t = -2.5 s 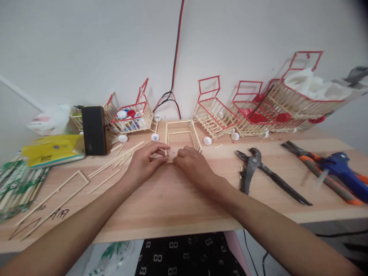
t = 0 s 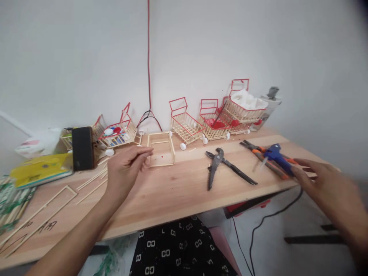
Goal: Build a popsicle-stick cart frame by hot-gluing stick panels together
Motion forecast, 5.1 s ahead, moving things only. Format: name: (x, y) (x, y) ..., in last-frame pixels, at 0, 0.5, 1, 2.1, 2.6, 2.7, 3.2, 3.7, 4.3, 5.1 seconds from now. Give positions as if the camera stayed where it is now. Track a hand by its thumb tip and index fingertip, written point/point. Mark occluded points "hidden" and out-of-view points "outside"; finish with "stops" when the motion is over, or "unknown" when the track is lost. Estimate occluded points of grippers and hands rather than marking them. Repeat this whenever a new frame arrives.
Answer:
blue hot glue gun: (274, 154) (272, 153) hidden (196, 167) (193, 166) stops
left hand: (147, 154)/(151, 152) (167, 163)/(169, 163) (164, 165)/(169, 166) (167, 167)/(166, 171) (165, 166)/(166, 172) stops
right hand: (289, 168)/(288, 162) (281, 163)/(286, 158) unknown

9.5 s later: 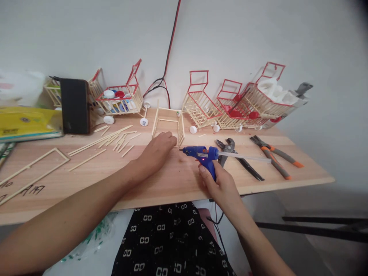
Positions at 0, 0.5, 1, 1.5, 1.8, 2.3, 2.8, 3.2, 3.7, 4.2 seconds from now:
blue hot glue gun: (204, 156) (204, 153) (205, 155) (203, 153) (213, 158) (301, 151) (283, 154) stops
right hand: (201, 167)/(199, 164) (200, 164)/(198, 163) (201, 166)/(199, 164) (199, 163)/(197, 161) (210, 171)/(206, 172) (295, 156)/(299, 152) (288, 156)/(293, 158) (201, 143)/(202, 141) (185, 143)/(183, 147) (182, 143)/(183, 147)

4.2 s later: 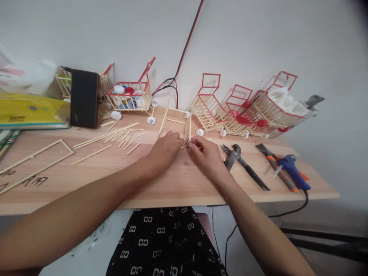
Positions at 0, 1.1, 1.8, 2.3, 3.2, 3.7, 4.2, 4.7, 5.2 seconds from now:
left hand: (182, 146)/(180, 149) (181, 144)/(179, 151) (175, 128)/(183, 130) (150, 138)/(156, 136) (161, 143)/(164, 146) stops
right hand: (190, 145)/(190, 149) (190, 145)/(189, 149) (191, 145)/(188, 149) (191, 146)/(189, 149) (195, 144)/(194, 152) (194, 144)/(194, 151) (194, 139)/(192, 137) (193, 141)/(190, 139) (193, 141)/(190, 141)

